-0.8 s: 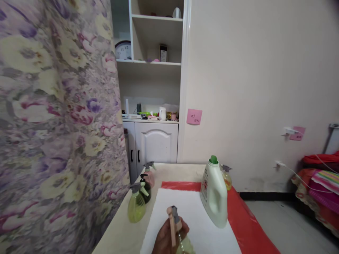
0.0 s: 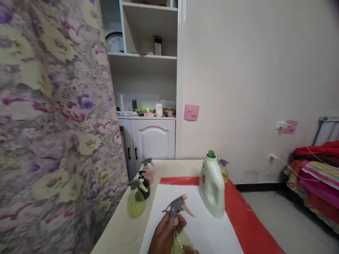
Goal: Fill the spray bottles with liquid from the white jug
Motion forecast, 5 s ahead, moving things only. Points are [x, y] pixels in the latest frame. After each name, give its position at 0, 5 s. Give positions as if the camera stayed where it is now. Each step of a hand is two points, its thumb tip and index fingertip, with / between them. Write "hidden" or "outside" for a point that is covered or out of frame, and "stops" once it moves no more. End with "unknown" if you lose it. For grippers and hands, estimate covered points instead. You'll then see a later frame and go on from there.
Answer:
gray and peach spray head: [177, 206] [149, 225]
left hand: [173, 216]/[178, 213] [186, 235]/[189, 226]

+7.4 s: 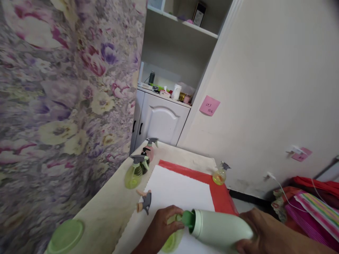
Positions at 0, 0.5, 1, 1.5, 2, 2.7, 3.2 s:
right hand: [243, 246]/[242, 241] [242, 246]/[241, 242] [241, 249]/[239, 239] [242, 247]/[241, 238] [241, 248]/[240, 235] [240, 247]/[240, 234] [240, 249]/[242, 239]

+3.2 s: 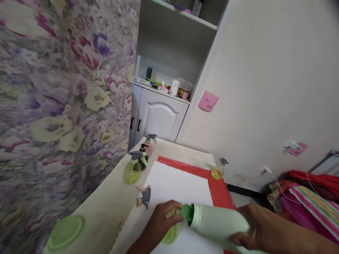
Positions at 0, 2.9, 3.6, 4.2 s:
white jug with green spout: [226, 229] hidden [232, 232] [232, 232]

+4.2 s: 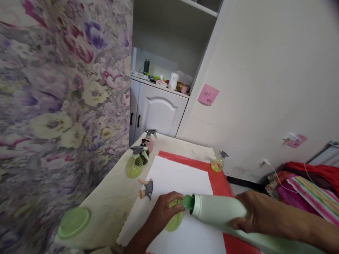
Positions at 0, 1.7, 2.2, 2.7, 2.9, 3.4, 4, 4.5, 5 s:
white jug with green spout: [231, 218] [205, 165] stops
gray and peach spray head: [147, 188] [147, 188] [147, 188] [147, 188] [147, 188] [150, 188] [149, 167] [173, 173] [184, 188]
right hand: [236, 225]/[241, 221] [224, 161]/[218, 174] [223, 171]/[220, 174] unknown

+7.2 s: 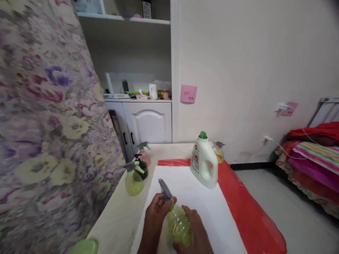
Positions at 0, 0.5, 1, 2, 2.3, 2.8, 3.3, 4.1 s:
ribbed yellow-green bottle: [180, 225] [181, 224] [187, 233] [185, 232] [179, 224] [180, 226] [178, 220] [182, 224]
gray and peach spray head: [166, 190] [165, 190] [169, 190] [170, 189] [161, 187] [170, 188] [164, 188] [174, 192]
left hand: [174, 199]/[171, 199] [171, 198]/[171, 196] [170, 200]/[174, 195] [169, 201]/[175, 197] [165, 198]/[168, 193] [172, 199]/[174, 193] [171, 197]/[172, 195] [178, 203]/[181, 197]
right hand: [181, 246]/[184, 207] [181, 244]/[184, 209] [195, 218]/[186, 219] [186, 208]/[173, 207] [190, 211]/[173, 219] [190, 210]/[171, 215] [191, 211]/[173, 208] [192, 206]/[174, 211]

